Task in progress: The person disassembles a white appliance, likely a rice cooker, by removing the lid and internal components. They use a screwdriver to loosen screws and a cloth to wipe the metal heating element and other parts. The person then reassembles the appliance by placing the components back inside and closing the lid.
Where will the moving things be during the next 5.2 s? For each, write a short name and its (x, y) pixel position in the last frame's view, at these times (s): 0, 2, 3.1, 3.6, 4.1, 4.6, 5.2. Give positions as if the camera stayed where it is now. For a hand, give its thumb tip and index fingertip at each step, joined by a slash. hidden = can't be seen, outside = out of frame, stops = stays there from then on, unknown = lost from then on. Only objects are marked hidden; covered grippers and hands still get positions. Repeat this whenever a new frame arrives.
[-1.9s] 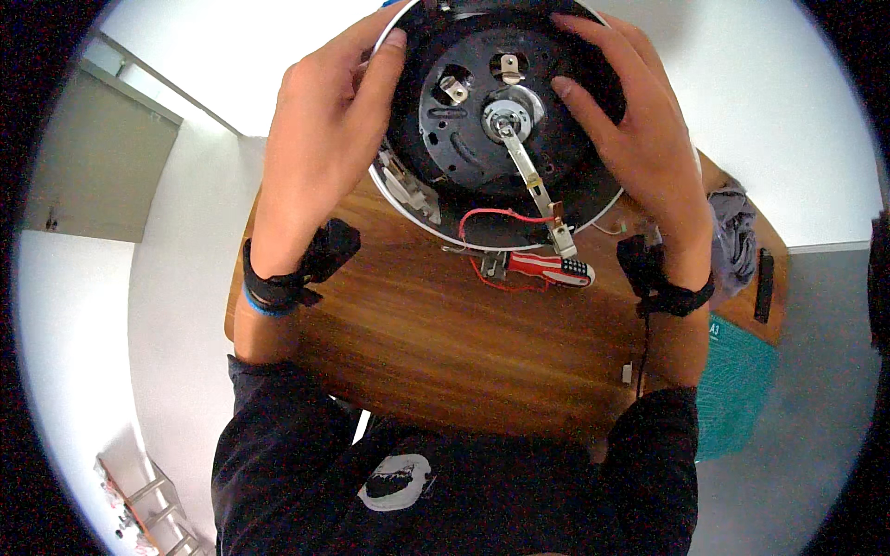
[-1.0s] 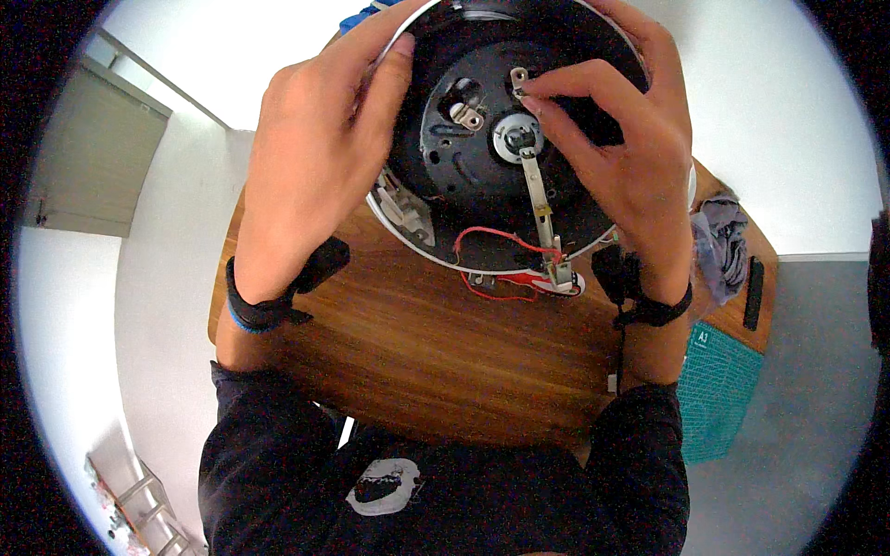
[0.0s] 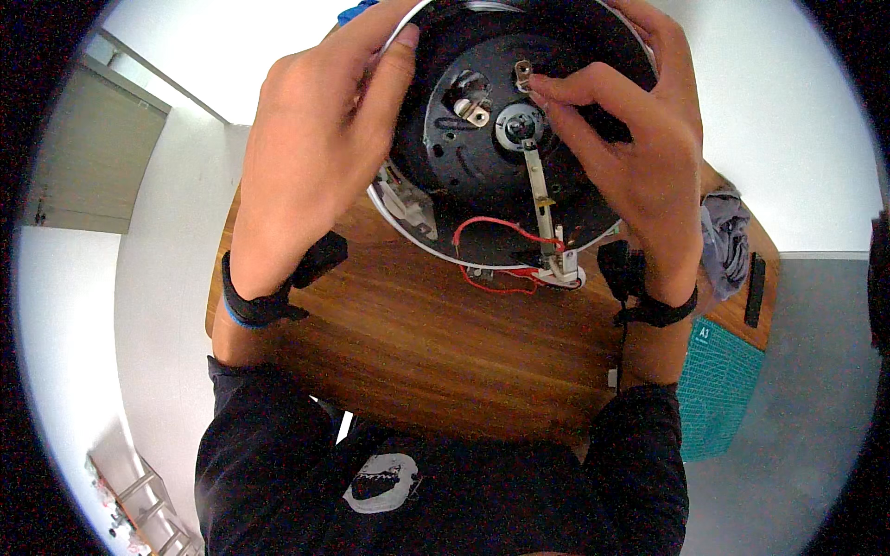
white rice cooker: (512, 125) (490, 80) (474, 83) (472, 83) (468, 87) (469, 87) (466, 99)
round metal heating plate with lever: (520, 125) (515, 83) (499, 72) (486, 69) stops
left hand: (425, 21)/outside (349, 70)/(376, 26) (402, 91)/(422, 54) (409, 90)/(406, 60) (410, 82)/(392, 63) (414, 79)/(405, 53) (390, 80)/(415, 69)
right hand: (546, 91)/(565, 78) (594, 53)/(563, 26) (563, 72)/(563, 40) (533, 73)/(531, 40) (542, 76)/(541, 44) (540, 76)/(541, 41) (543, 70)/(544, 35)

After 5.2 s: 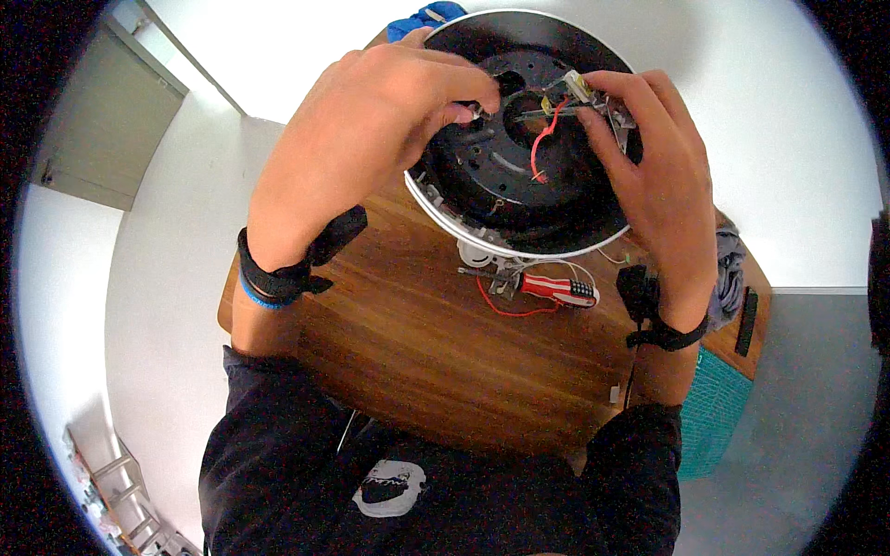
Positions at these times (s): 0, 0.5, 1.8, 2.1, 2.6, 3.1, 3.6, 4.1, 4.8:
white rice cooker: (520, 132) (523, 138) (534, 145) (533, 144) (539, 147) (544, 134) (581, 117) (563, 127) (552, 127)
round metal heating plate with lever: (542, 108) (542, 111) (549, 129) (550, 135) (545, 136) (550, 119) (596, 65) (583, 79) (589, 69)
left hand: (453, 102)/(478, 96) (434, 113)/(464, 101) (464, 118)/(476, 107) (476, 126)/(481, 106) (474, 152)/(509, 96) (429, 185)/(519, 65) (474, 135)/outside (489, 121)/(497, 23) (470, 92)/(464, 47)
right hand: (588, 116)/(594, 85) (583, 115)/(595, 84) (580, 146)/(575, 107) (582, 170)/(578, 113) (579, 162)/(557, 104) (591, 242)/(634, 113) (622, 213)/(702, 97) (600, 196)/(660, 99) (613, 167)/(653, 106)

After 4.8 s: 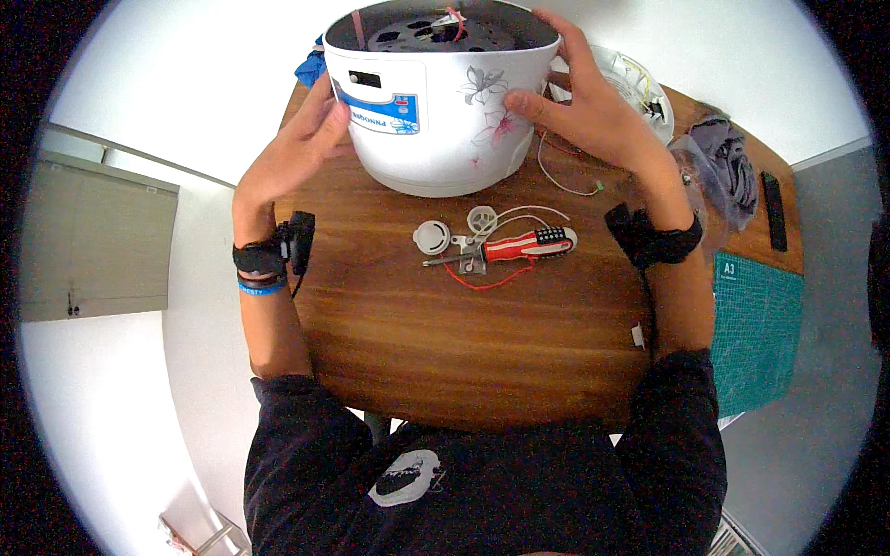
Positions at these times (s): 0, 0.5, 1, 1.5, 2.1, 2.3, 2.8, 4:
white rice cooker: (441, 95) (463, 99) (464, 97) (471, 104) (477, 103) (479, 102) (486, 108) (435, 88)
round metal heating plate with lever: (445, 24) (479, 34) hidden hidden (528, 43) (530, 46) (526, 49) hidden
left hand: (347, 107)/(343, 66) (395, 160)/(375, 85) (421, 171)/(395, 74) (390, 119)/(407, 90) (392, 147)/(414, 128) (392, 157)/(414, 136) (391, 164)/(402, 139) (388, 131)/(403, 128)
right hand: (511, 101)/(536, 20) (539, 72)/(519, 30) (504, 152)/(492, 93) (547, 182)/(523, 142) (546, 174)/(522, 137) (550, 179)/(521, 142) (553, 188)/(525, 147) (513, 129)/(510, 50)

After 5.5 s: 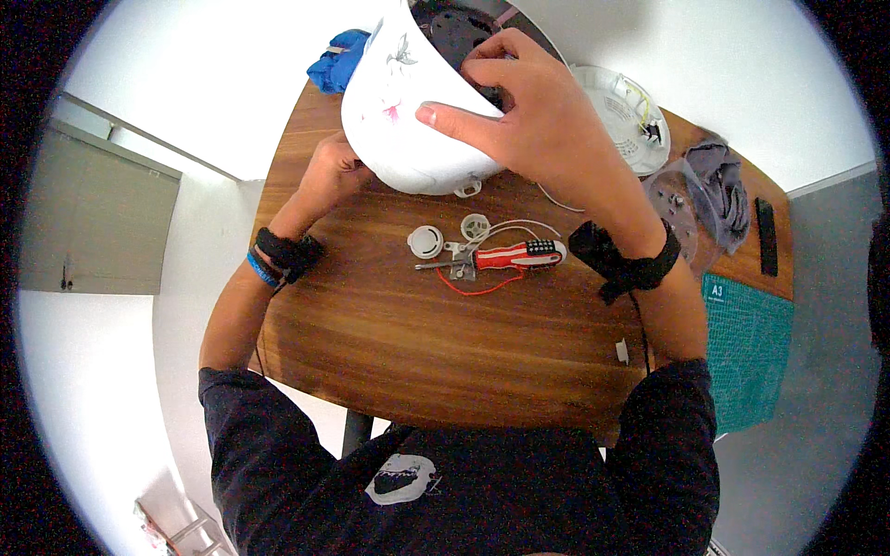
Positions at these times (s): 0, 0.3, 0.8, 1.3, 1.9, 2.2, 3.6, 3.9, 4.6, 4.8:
white rice cooker: (438, 90) (440, 91) (488, 73) (522, 94) (524, 90) (494, 83) (420, 88) (418, 85) (426, 70) (434, 62)
round metal heating plate with lever: hidden hidden hidden hidden (429, 137) (383, 115) (338, 216) (356, 212) stops
left hand: (373, 165)/(388, 151) (377, 151)/(389, 138) (346, 146)/(362, 135) (335, 108)/(342, 84) (443, 131)/(448, 92) (373, 87)/(377, 63) (313, 190)/(322, 189) (332, 108)/(352, 110) (404, 82)/(344, 26) (422, 72)/outside
right hand: (431, 119)/(465, 93) (457, 90)/(476, 71) (540, 39)/(534, 38) (585, 50)/(577, 43) (588, 46)/(587, 53) (559, 49)/(569, 46) (457, 75)/(470, 39) (450, 92)/(453, 61) (451, 95)/(440, 74) (453, 122)/(444, 88)

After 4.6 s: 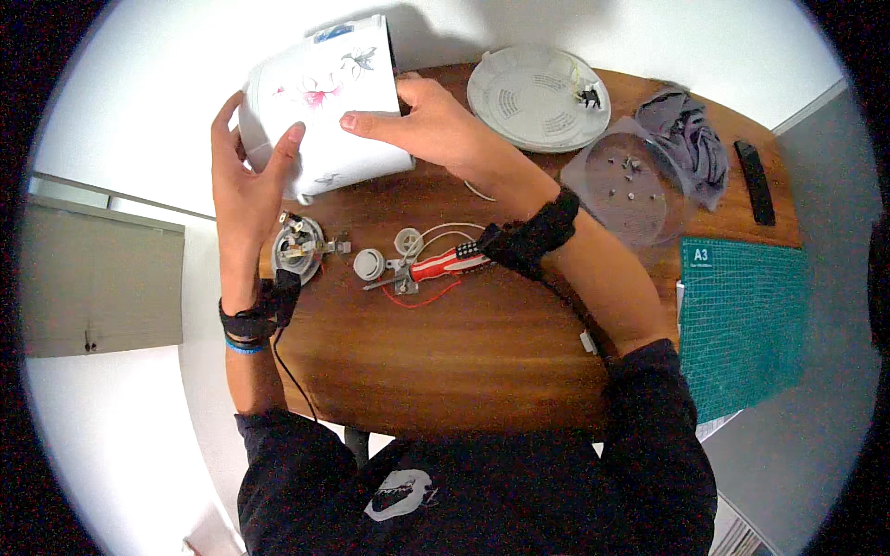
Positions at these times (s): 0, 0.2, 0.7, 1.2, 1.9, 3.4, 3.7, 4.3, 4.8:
white rice cooker: (327, 108) (332, 98) (360, 108) (349, 115) stops
round metal heating plate with lever: (298, 246) (298, 246) (298, 246) (298, 246) (301, 253) (420, 253) (461, 263) (459, 253) (455, 258)
gray cloth: (687, 139) (687, 139) (687, 139) (685, 140) (681, 106) (541, 189) (527, 194) (503, 209) (501, 220)
left hand: (303, 128)/(247, 93) (313, 115)/(264, 56) (335, 138)/(356, 69) (270, 187)/(256, 154) (288, 226)/(280, 219) (375, 257)/(382, 232) (425, 254)/(445, 243) (418, 233)/(444, 212) (409, 246)/(428, 238)
right hand: (342, 128)/(340, 107) (364, 148)/(353, 117) (463, 30)/(473, 24) (642, 95)/(651, 77) (697, 105)/(697, 75) (548, 208)/(542, 149) (521, 234)/(517, 176) (513, 296)/(474, 206) (495, 325)/(458, 205)

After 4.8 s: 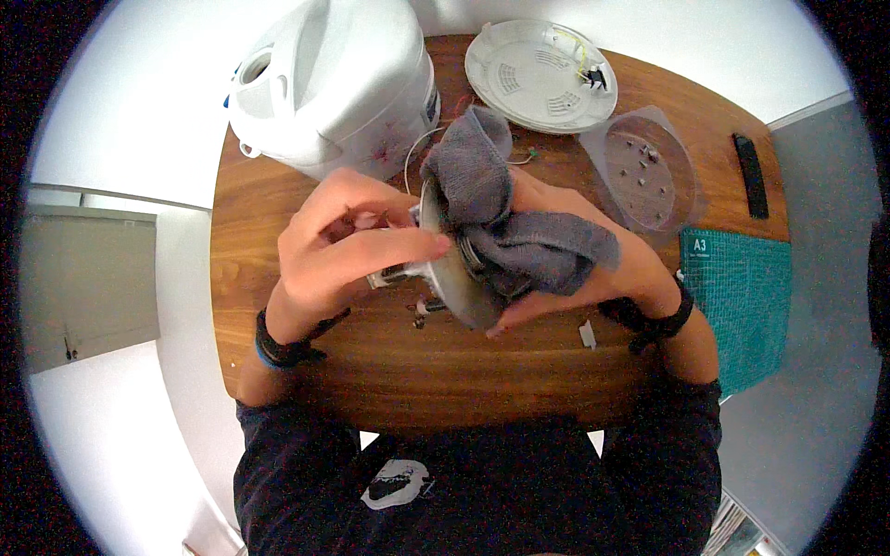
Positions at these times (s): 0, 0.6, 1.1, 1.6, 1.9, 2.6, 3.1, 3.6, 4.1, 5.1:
round metal heating plate with lever: (456, 257) (467, 191) (476, 206) (464, 56) (448, 64) (448, 91) (445, 85) (442, 78) (466, 141) (509, 200)
gray cloth: (508, 215) (535, 160) (528, 154) (576, 97) (522, 137) (589, 164) (459, 146) (538, 177) (541, 151) (619, 152)
left hand: (409, 250)/(434, 243) (397, 167)/(458, 146) (481, 244)/(489, 147) (468, 87)/(448, 37) (446, 119)/(443, 62) (406, 118)/(424, 77) (434, 147)/(429, 67) (400, 108)/(407, 78) (455, 168)/(454, 114) (435, 193)/(462, 162)
right hand: (504, 332)/(463, 201) (543, 208)/(512, 150) (545, 196)/(515, 142) (562, 139)/(548, 86) (503, 175)/(484, 112) (578, 156)/(560, 70) (483, 201)/(413, 131) (545, 157)/(516, 102) (535, 152)/(512, 60) (549, 221)/(558, 146)

